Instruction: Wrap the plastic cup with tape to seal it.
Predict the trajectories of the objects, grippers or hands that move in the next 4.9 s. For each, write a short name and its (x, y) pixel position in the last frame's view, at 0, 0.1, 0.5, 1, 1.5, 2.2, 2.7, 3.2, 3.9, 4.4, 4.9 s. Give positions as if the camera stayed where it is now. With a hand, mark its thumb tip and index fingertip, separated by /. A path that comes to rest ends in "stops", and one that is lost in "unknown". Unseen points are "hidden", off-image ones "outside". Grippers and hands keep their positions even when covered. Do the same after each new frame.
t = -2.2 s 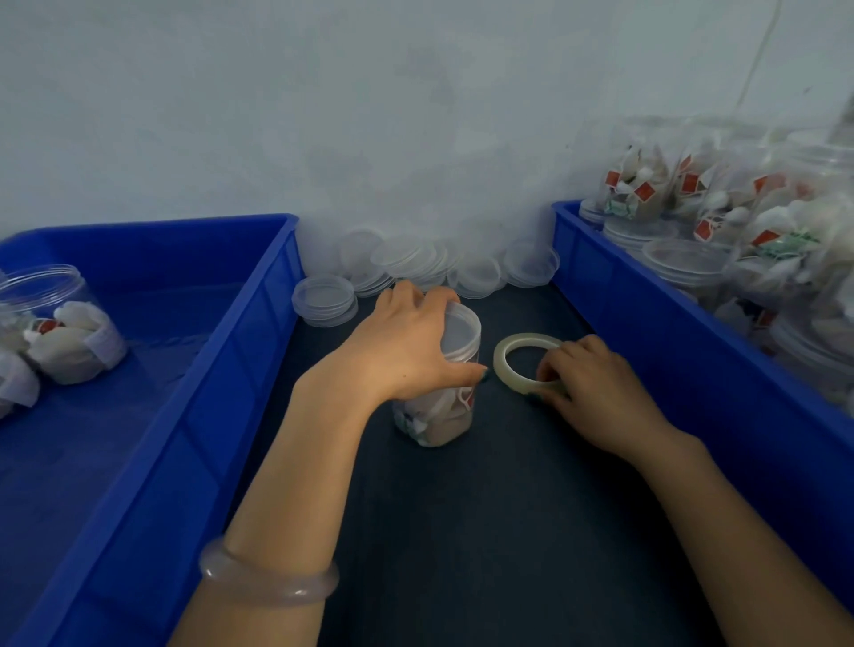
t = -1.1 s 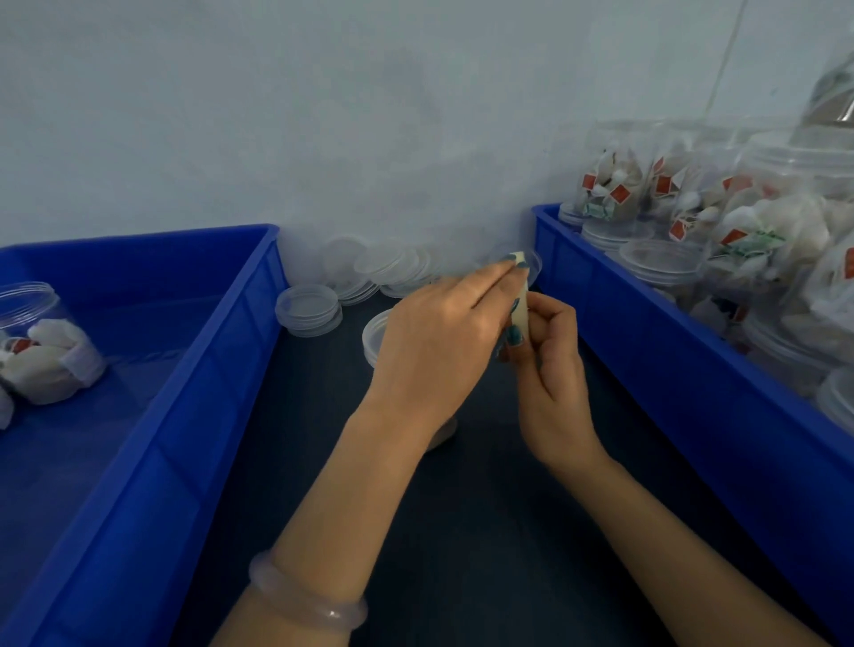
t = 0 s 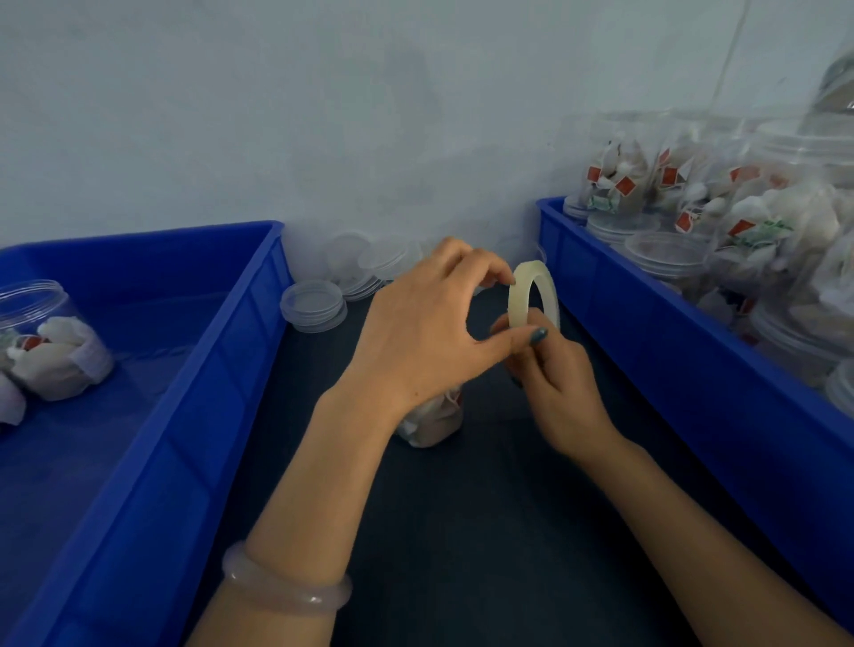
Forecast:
roll of clear tape: (534, 304) (530, 307) (513, 306) (537, 297) (529, 314) (529, 314) (526, 315) (523, 320) (521, 313) (521, 313) (527, 326)
lidded clear plastic cup of sachets: (426, 384) (426, 384) (426, 384) (426, 384) (426, 384) (423, 378) (425, 375) (423, 377) (441, 380) (447, 382) (441, 390)
left hand: (540, 325)/(509, 280) (538, 335)/(509, 291) (476, 298)/(458, 310) (387, 382)/(371, 396) (373, 383)/(359, 407) (399, 376)/(360, 326) (426, 381)/(391, 308) (359, 323)/(376, 306) (488, 324)/(455, 307) (513, 363)/(471, 305) (487, 376)/(489, 323)
right hand: (511, 330)/(498, 345) (508, 336)/(494, 346) (507, 343)/(495, 344) (513, 333)/(536, 344) (497, 335)/(535, 353) (491, 335)/(525, 343) (489, 337)/(523, 345) (490, 336)/(522, 346) (511, 329)/(527, 341) (502, 335)/(509, 351) (515, 341)/(533, 366)

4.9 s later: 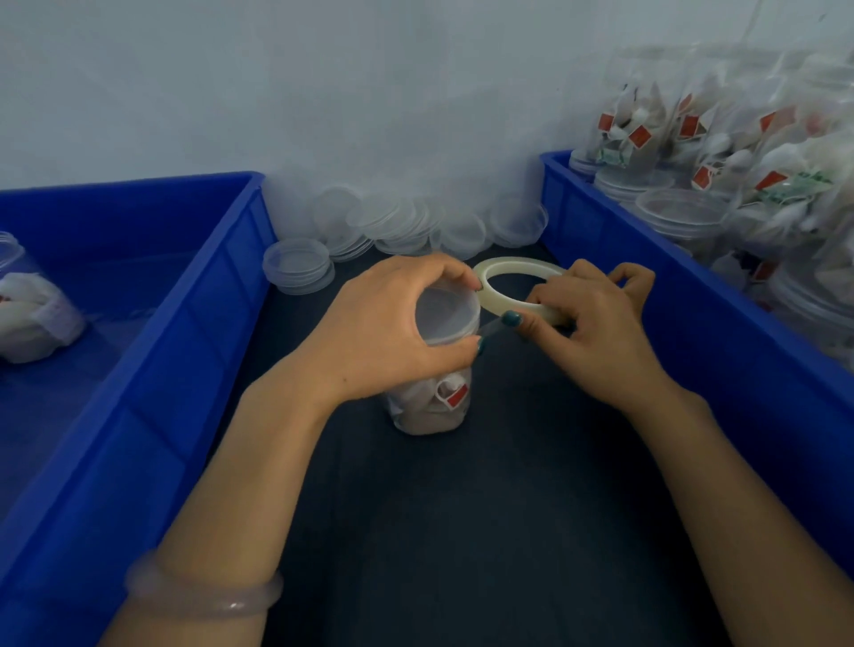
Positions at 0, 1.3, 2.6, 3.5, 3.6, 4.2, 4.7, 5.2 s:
roll of clear tape: (526, 289) (493, 297) (507, 285) (566, 249) (545, 262) (509, 282) (527, 280) (513, 291)
lidded clear plastic cup of sachets: (430, 358) (413, 372) (409, 372) (418, 369) (419, 369) (428, 374) (427, 371) (433, 377)
left hand: (480, 343)/(484, 285) (443, 373)/(476, 291) (463, 354)/(474, 286) (492, 397)/(461, 281) (496, 398)/(460, 283) (502, 368)/(480, 304) (462, 381)/(450, 264) (491, 384)/(472, 302)
right hand: (511, 306)/(530, 333) (490, 316)/(509, 333) (502, 308)/(524, 324) (548, 284)/(576, 298) (535, 285)/(559, 302) (498, 303)/(515, 316) (521, 306)/(543, 315) (494, 312)/(516, 319)

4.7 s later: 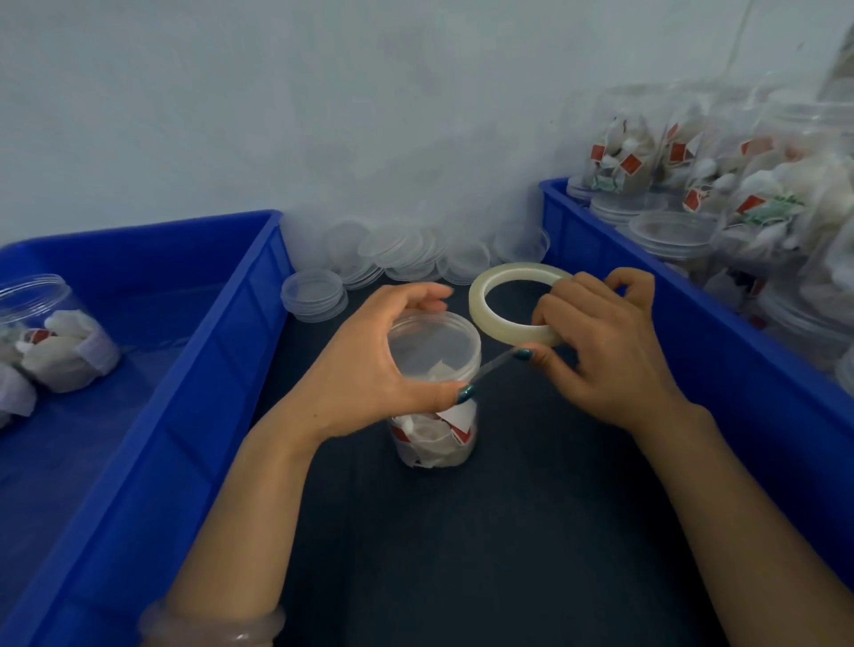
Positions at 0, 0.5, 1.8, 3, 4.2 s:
roll of clear tape: (524, 303) (512, 314) (512, 321) (494, 338) (484, 326)
lidded clear plastic cup of sachets: (434, 391) (439, 396) (441, 399) (431, 404) (422, 405)
left hand: (466, 399)/(453, 291) (491, 401)/(473, 326) (493, 384)/(486, 332) (482, 392)/(471, 326) (471, 382)/(472, 330)
right hand: (519, 327)/(543, 335) (494, 334)/(516, 340) (508, 334)/(524, 351) (495, 335)/(502, 360) (484, 333)/(497, 353)

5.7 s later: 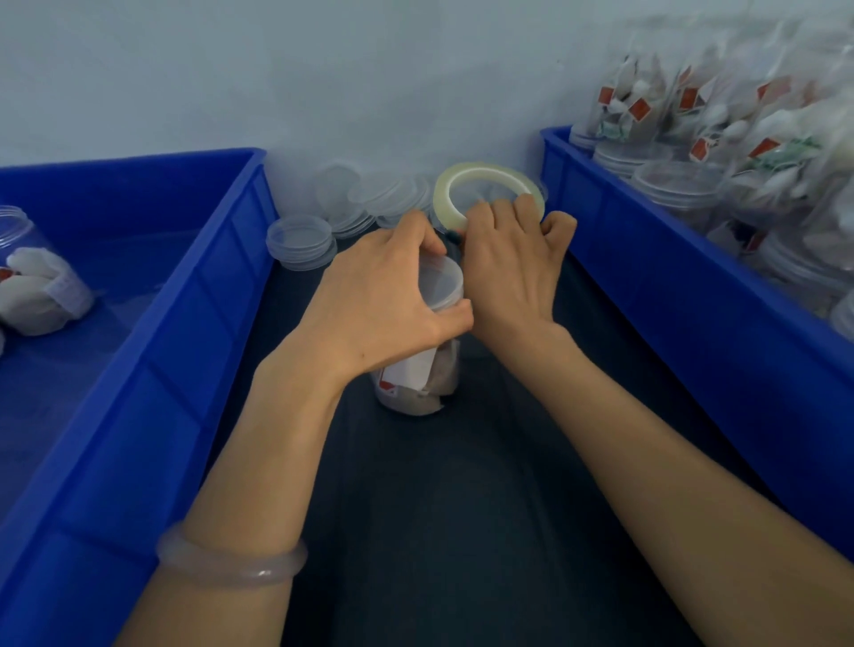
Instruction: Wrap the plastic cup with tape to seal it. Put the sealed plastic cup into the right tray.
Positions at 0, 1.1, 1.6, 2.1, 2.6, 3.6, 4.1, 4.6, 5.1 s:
roll of clear tape: (488, 201) (527, 317) stops
lidded clear plastic cup of sachets: (418, 337) (434, 347) (430, 341) hidden hidden hidden hidden hidden hidden
left hand: (471, 307)/(439, 254) (374, 269)/(417, 265) (357, 278)/(422, 273) unknown
right hand: (490, 240)/(480, 245) (483, 312)/(473, 260) (406, 368)/(471, 243) unknown

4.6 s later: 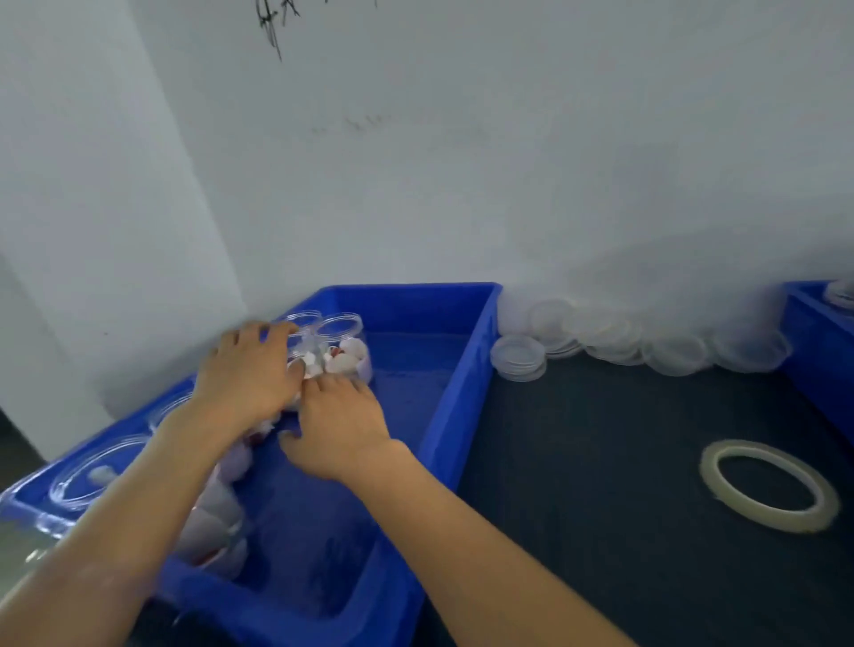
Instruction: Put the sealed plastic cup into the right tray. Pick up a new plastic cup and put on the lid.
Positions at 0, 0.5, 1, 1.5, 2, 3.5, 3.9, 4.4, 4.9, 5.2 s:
clear plastic cup of sachets: (278, 380) (293, 378) (343, 395) (396, 311) (645, 432) (637, 440) stops
translucent round plastic lid: (518, 351) (518, 351) (518, 351) (518, 351) (518, 351) (520, 355) (521, 356) (527, 356) (535, 355) (548, 341)
left hand: (299, 361)/(293, 329) (301, 373)/(281, 361) (348, 408)/(345, 352) (423, 324)/(383, 234) (674, 339)/(637, 353) (536, 377)/(526, 353) (534, 377)/(520, 352) (548, 372)/(520, 339) (539, 365)/(525, 334) (534, 340)/(531, 316)
right hand: (287, 429)/(308, 394) (299, 415)/(322, 344) (320, 439)/(363, 353) (361, 336)/(435, 251) (599, 413)/(656, 355) (611, 476)/(636, 404) (611, 474)/(636, 402) stops

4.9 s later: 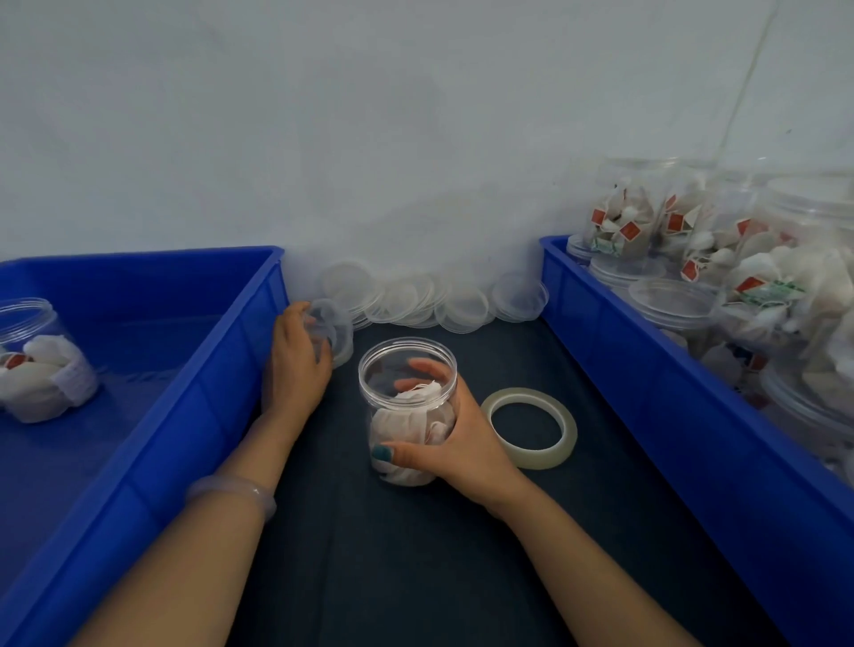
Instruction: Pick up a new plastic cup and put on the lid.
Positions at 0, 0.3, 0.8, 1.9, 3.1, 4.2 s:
translucent round plastic lid: (323, 330) (329, 311) (411, 363) (413, 365) (413, 376) (414, 375)
left hand: (327, 341)/(307, 306) (307, 312)/(303, 283) (397, 331)/(447, 329) (462, 411)/(455, 324) (457, 421)/(471, 385) (471, 417)/(467, 404)

